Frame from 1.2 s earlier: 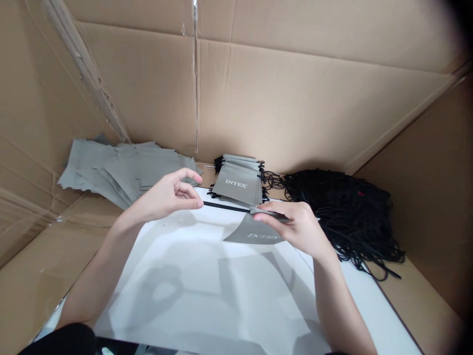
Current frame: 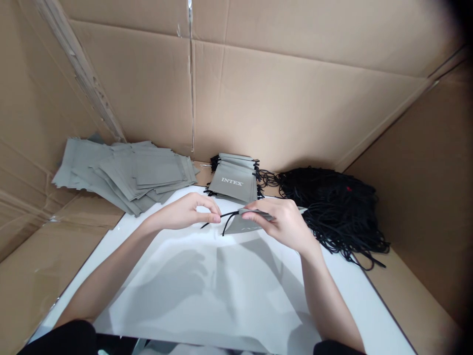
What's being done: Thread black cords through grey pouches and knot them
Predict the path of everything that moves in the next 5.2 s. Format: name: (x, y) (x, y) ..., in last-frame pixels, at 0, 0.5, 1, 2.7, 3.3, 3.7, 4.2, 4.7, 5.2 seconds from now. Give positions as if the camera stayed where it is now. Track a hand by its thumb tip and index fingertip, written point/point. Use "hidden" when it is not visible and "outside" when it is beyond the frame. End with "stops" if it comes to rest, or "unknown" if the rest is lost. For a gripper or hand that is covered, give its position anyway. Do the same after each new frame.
grey INTEX pouch with black drawstrings: (246, 223) (240, 220) (249, 212) (212, 234) (233, 236) (235, 247) (215, 183) (210, 186) (206, 229)
left hand: (225, 218)/(224, 221) (227, 213)/(224, 224) (212, 200)/(205, 206) (204, 202)/(200, 208) (177, 184)/(173, 195) (203, 207)/(208, 203) (209, 193)/(208, 207) (202, 191)/(209, 194) (210, 191)/(210, 201)
right hand: (245, 214)/(244, 215) (239, 212)/(241, 212) (253, 206)/(254, 204) (266, 273)/(310, 182) (200, 204)/(202, 214) (203, 205)/(210, 219) (218, 200)/(212, 207) (215, 206)/(199, 209) (215, 191)/(216, 197)

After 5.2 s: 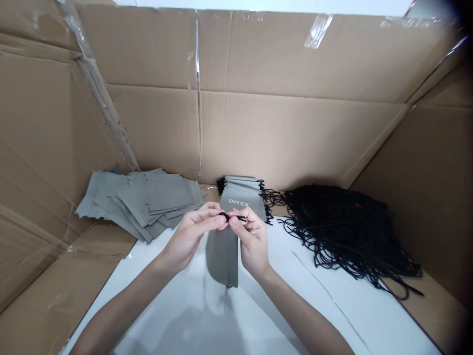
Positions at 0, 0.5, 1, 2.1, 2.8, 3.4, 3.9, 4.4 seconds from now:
grey INTEX pouch with black drawstrings: (223, 254) (227, 228) (216, 243) (215, 261) (223, 256) (214, 240) (210, 237) (212, 246)
left hand: (225, 217)/(225, 226) (220, 213)/(219, 215) (217, 211)/(226, 207) (217, 220)/(220, 198) (212, 228)/(221, 210) (207, 216)/(196, 206) (212, 213)/(194, 198) (218, 216)/(202, 210)
right hand: (229, 216)/(229, 222) (235, 221)/(220, 224) (227, 216)/(220, 217) (219, 228)/(225, 230) (215, 242)/(218, 238) (215, 216)/(210, 218) (217, 217)/(211, 214) (222, 218)/(217, 222)

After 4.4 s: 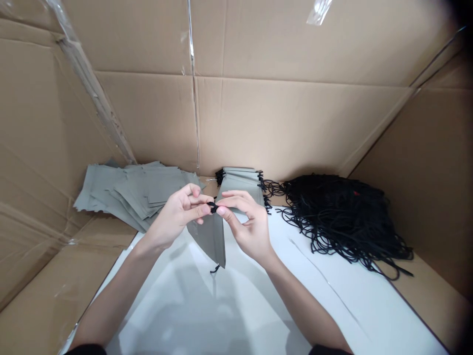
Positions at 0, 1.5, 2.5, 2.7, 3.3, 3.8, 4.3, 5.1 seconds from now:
grey INTEX pouch with black drawstrings: (211, 235) (222, 251) (230, 270) (235, 273) (242, 283) (240, 297) (235, 300) (236, 289)
left hand: (216, 205)/(199, 200) (208, 200)/(209, 205) (217, 217)/(216, 226) (216, 216)/(215, 227) (221, 222)/(216, 237) (211, 223)/(210, 237) (226, 239)/(228, 235) (222, 230)/(213, 240)
right hand: (219, 207)/(214, 212) (219, 213)/(212, 213) (226, 219)/(234, 228) (228, 221)/(232, 230) (227, 222)/(231, 233) (225, 228)/(237, 239) (222, 235)/(236, 244) (224, 238)/(235, 249)

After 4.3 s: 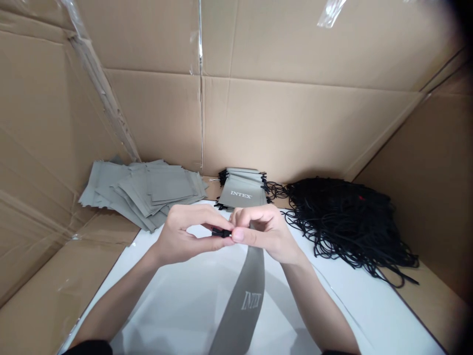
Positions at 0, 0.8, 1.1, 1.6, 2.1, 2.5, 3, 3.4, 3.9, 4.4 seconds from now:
grey INTEX pouch with black drawstrings: (244, 301) (244, 290) (262, 290) (248, 293) (262, 301) (260, 295) (236, 278) (241, 293) (233, 283) (243, 295)
left hand: (234, 239)/(237, 235) (230, 229)/(220, 239) (228, 237)/(209, 250) (234, 290)/(237, 236) (219, 262)/(227, 269) (213, 254)/(216, 265) (223, 226)/(217, 235) (223, 217)/(219, 227) (228, 237)/(232, 227) (225, 244)/(227, 243)
right hand: (230, 235)/(244, 244) (232, 237)/(242, 249) (238, 242)/(247, 263) (230, 249)/(233, 267) (224, 263)/(241, 284) (222, 257)/(242, 277) (227, 241)/(238, 255) (228, 230)/(229, 243) (225, 229)/(228, 244) (226, 239)/(234, 257)

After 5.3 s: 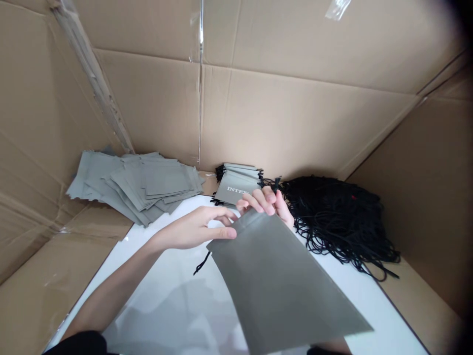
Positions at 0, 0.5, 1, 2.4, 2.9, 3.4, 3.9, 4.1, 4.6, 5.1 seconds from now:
grey INTEX pouch with black drawstrings: (281, 281) (231, 240) (241, 251) (292, 289) (284, 286) (287, 290) (276, 223) (263, 221) (231, 238) (229, 237)
left hand: (239, 232)/(240, 225) (228, 221)/(226, 225) (235, 223)/(223, 235) (205, 207)/(208, 211) (215, 216)/(218, 217) (222, 233)/(218, 239) (228, 202)/(232, 206) (222, 202)/(227, 203) (222, 202)/(225, 205) (218, 200)/(223, 204)
right hand: (277, 190)/(271, 204) (240, 224)/(238, 215) (242, 230)/(238, 220) (234, 219)/(232, 235) (230, 229)/(227, 235) (230, 232)/(230, 238) (233, 214)/(230, 214) (231, 215)/(225, 214) (230, 214)/(225, 214) (223, 210)/(223, 212)

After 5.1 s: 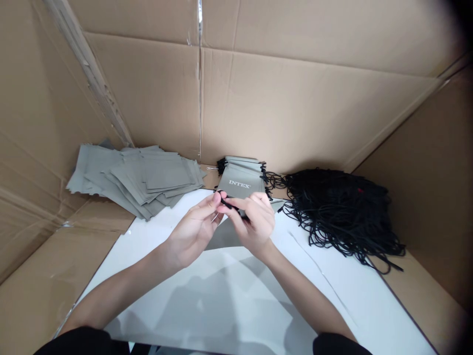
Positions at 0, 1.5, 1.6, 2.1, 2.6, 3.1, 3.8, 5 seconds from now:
grey INTEX pouch with black drawstrings: (231, 231) (221, 208) (217, 222) (220, 229) (230, 240) (228, 248) (228, 248) (211, 236)
left hand: (220, 194)/(224, 198) (221, 189)/(224, 190) (219, 186)/(222, 189) (223, 199)/(228, 205) (232, 218)/(241, 211) (228, 225)/(239, 229) (230, 228)/(244, 233) (229, 210)/(227, 206)
right hand: (224, 203)/(225, 205) (226, 201)/(222, 203) (226, 194)/(224, 197) (226, 201)/(232, 205) (230, 222)/(242, 224) (231, 238)/(240, 232) (229, 244)/(248, 228) (234, 210)/(229, 210)

